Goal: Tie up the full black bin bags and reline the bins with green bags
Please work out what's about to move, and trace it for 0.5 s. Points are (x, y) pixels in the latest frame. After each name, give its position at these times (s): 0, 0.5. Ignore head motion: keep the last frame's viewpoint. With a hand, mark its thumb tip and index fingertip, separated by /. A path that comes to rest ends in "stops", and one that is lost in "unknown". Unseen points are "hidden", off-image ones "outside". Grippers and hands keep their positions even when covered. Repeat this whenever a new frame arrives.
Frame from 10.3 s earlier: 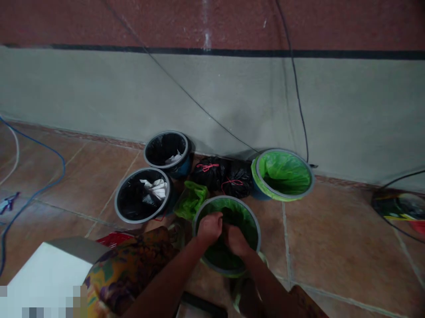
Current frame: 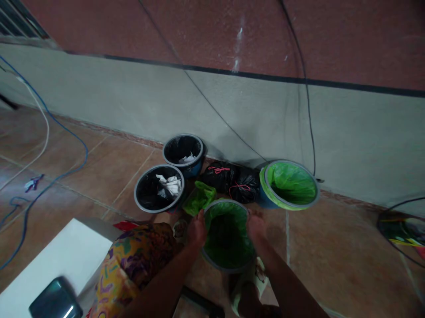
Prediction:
left hand: (202, 220)/(202, 212) (201, 226)/(200, 223)
right hand: (251, 215)/(249, 212) (254, 220)/(253, 219)

